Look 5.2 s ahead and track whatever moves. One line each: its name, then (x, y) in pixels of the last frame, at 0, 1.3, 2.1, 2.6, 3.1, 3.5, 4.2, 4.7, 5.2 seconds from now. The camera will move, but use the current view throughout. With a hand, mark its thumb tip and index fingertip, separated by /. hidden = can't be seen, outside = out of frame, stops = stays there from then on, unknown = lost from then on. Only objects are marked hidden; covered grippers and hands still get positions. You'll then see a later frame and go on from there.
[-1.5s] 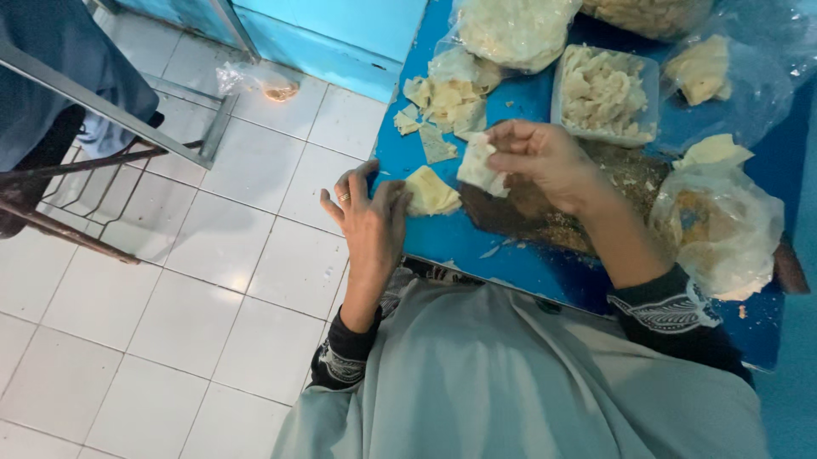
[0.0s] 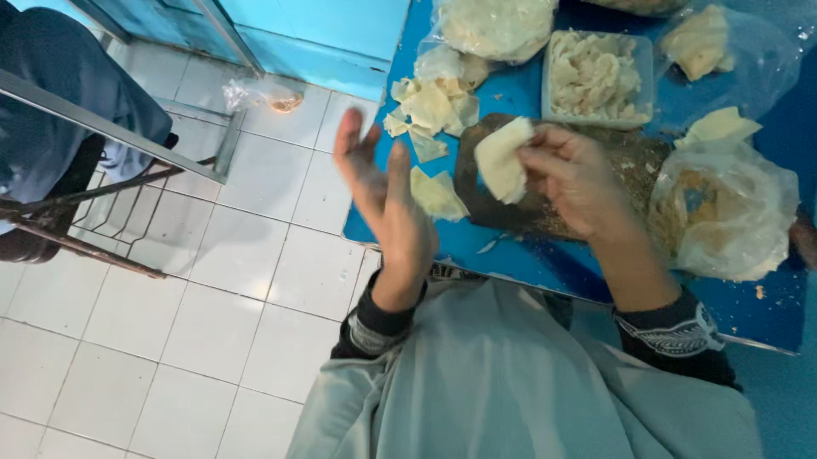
pale yellow pastry wrapper: (503, 159) (528, 198) (516, 185) (517, 186) (516, 188) (560, 158) (514, 184) (506, 189) (516, 185)
pale square pastry wrapper: hidden hidden hidden hidden hidden (499, 204) (488, 197) (480, 195) hidden
left hand: (400, 145)/(352, 112) (509, 196)/(500, 192) (497, 181)/(487, 172) (496, 214)/(507, 192) (492, 224)/(496, 202) (488, 211)/(477, 205) (488, 200)/(478, 160) (463, 194)/(471, 167) (498, 204)/(507, 174)
right hand: (527, 153)/(519, 145) (544, 193)/(546, 175) (524, 194)/(540, 157) (525, 196)/(542, 159) (535, 179)/(540, 155) (570, 166)/(575, 140) (529, 190)/(530, 161) (527, 200)/(524, 178) (531, 193)/(535, 165)

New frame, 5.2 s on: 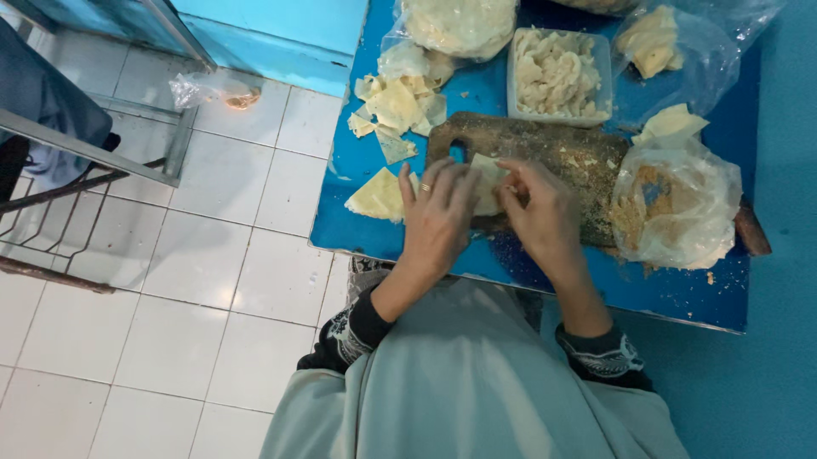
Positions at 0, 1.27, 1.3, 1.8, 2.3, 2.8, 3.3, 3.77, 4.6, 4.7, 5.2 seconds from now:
left hand: (468, 202)/(476, 171) (499, 229)/(483, 196) (500, 229)/(484, 196) (494, 225)/(478, 193) (496, 217)/(474, 194) (456, 193)/(442, 178) (464, 193)/(449, 183) (470, 188)/(463, 188) (474, 191)/(477, 179) (471, 197)/(475, 184) (469, 183)/(469, 179)
right hand: (500, 190)/(502, 162) (533, 160)/(491, 150) (531, 165)/(484, 158) (560, 132)/(510, 107) (638, 189)/(643, 158) (625, 210)/(646, 184) (489, 180)/(498, 167) (504, 177)/(516, 167) (498, 180)/(498, 165) (498, 181)/(499, 169) (496, 193)/(496, 175)

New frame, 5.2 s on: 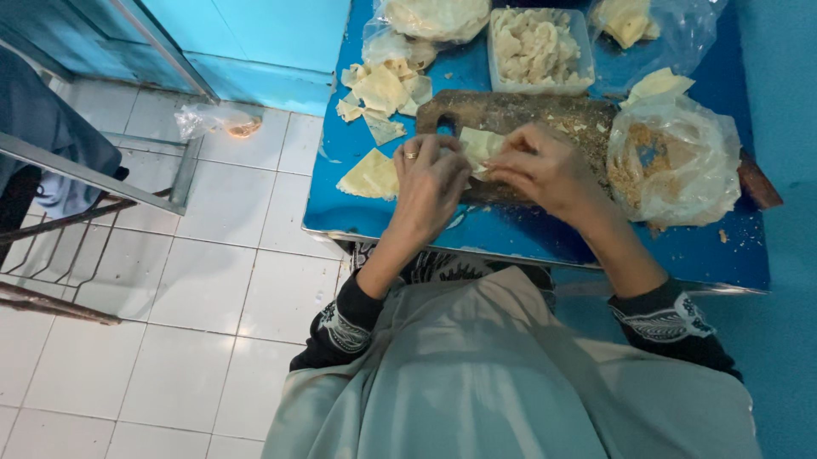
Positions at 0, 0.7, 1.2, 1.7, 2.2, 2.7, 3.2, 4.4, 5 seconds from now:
pale yellow pastry wrapper: (481, 153) (489, 161) (489, 162) (493, 163) (489, 168) (490, 170) (483, 157) (488, 166) (489, 176)
left hand: (465, 174)/(464, 169) (482, 179)/(479, 173) (477, 183)/(473, 181) (490, 178)/(475, 167) (486, 182)/(481, 175) (484, 184)/(476, 179) (466, 160)/(463, 149) (480, 187)/(471, 177) (478, 193)/(473, 186)
right hand: (493, 180)/(491, 163) (499, 179)/(511, 173) (505, 187)/(510, 173) (501, 180)/(508, 171) (494, 180)/(505, 167) (497, 183)/(503, 178) (499, 148)/(513, 156) (504, 164)/(512, 159) (496, 186)/(510, 183)

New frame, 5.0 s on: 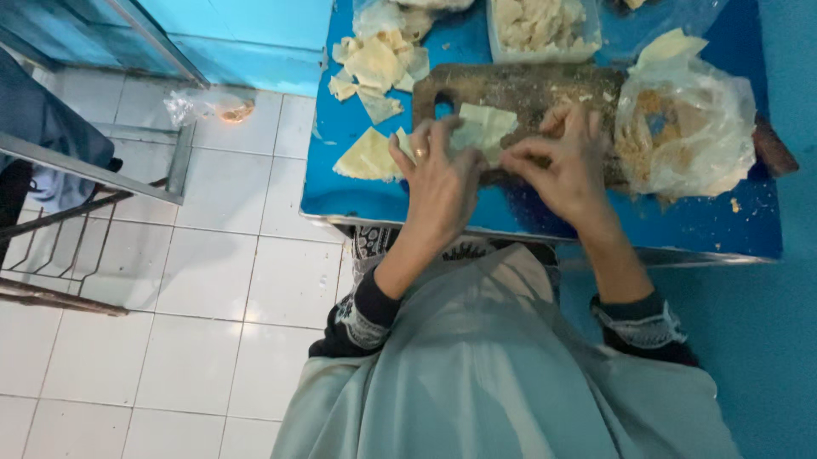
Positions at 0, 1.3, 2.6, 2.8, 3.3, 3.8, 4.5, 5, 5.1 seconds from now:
left hand: (480, 172)/(475, 165) (488, 175)/(492, 162) (488, 171)/(487, 165) (485, 178)/(482, 170) (483, 165)/(479, 156) (470, 164)/(466, 155) (462, 148)/(445, 130) (467, 137)/(461, 117) (483, 129)/(473, 114)
right hand: (498, 164)/(513, 160) (505, 145)/(510, 142) (537, 146)/(522, 137) (498, 178)/(508, 171) (500, 167)/(510, 159) (498, 163)/(503, 153) outside outside outside

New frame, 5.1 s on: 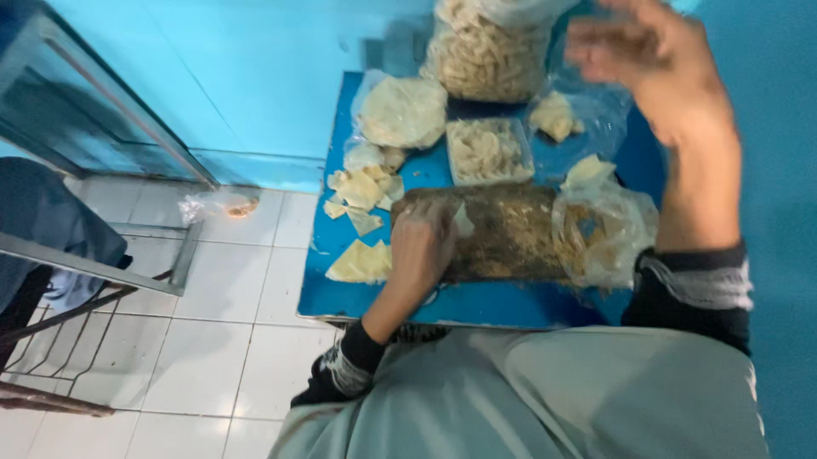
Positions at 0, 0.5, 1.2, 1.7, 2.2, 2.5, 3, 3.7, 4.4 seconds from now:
thin translucent pastry wrapper: (462, 222) (476, 240) (467, 242) (463, 243) (456, 242) (459, 242) (467, 244) (459, 241) (454, 237)
left hand: (456, 226)/(446, 214) (460, 241)/(454, 231) (446, 254)/(454, 232) (440, 254)/(448, 229) (445, 253)/(445, 230) (446, 249)/(447, 229) (457, 254)/(461, 232) (455, 263)/(455, 251) (456, 258)/(445, 252)
right hand: (601, 58)/(595, 8) (592, 230)/(592, 212) (588, 238)/(597, 228) (600, 250)/(600, 230) (484, 254)/(486, 241) (488, 243)/(484, 228) (490, 246)/(497, 240) (486, 249)/(485, 239) (474, 252)/(469, 243)

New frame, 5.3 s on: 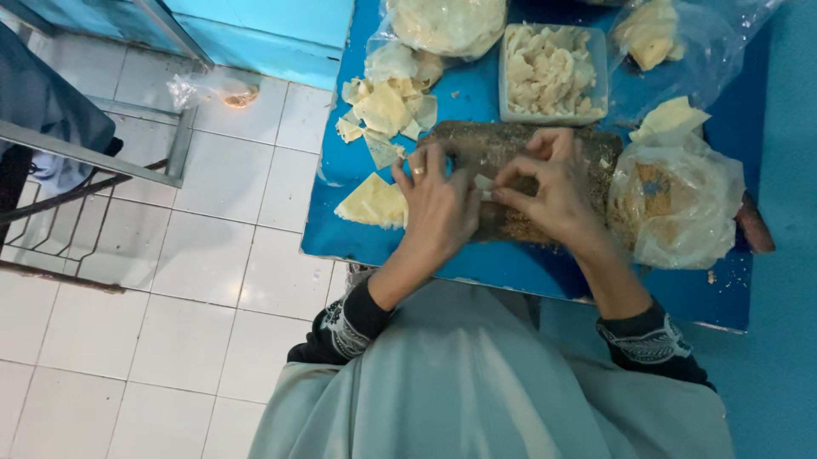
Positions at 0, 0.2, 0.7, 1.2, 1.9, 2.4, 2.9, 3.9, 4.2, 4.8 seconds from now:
thin translucent pastry wrapper: (484, 187) (485, 188) (486, 185) (475, 167) (482, 179) (488, 185) (483, 189) (487, 205) (488, 209) hidden
left hand: (473, 192)/(472, 170) (473, 190)/(471, 180) (475, 194)/(471, 182) (451, 150)/(445, 130) (477, 196)/(478, 168) (482, 197)/(481, 177) (482, 203)/(480, 182) (474, 224)/(485, 209) (476, 219)/(477, 201) (455, 195)/(460, 178)
right hand: (496, 200)/(503, 185) (498, 203)/(502, 188) (496, 191)/(502, 175) (488, 151)/(500, 138) (498, 181)/(495, 173) (512, 195)/(507, 178) (522, 204)/(525, 179) (495, 209)/(514, 184) (522, 199)/(528, 166) (581, 83)/(586, 60)

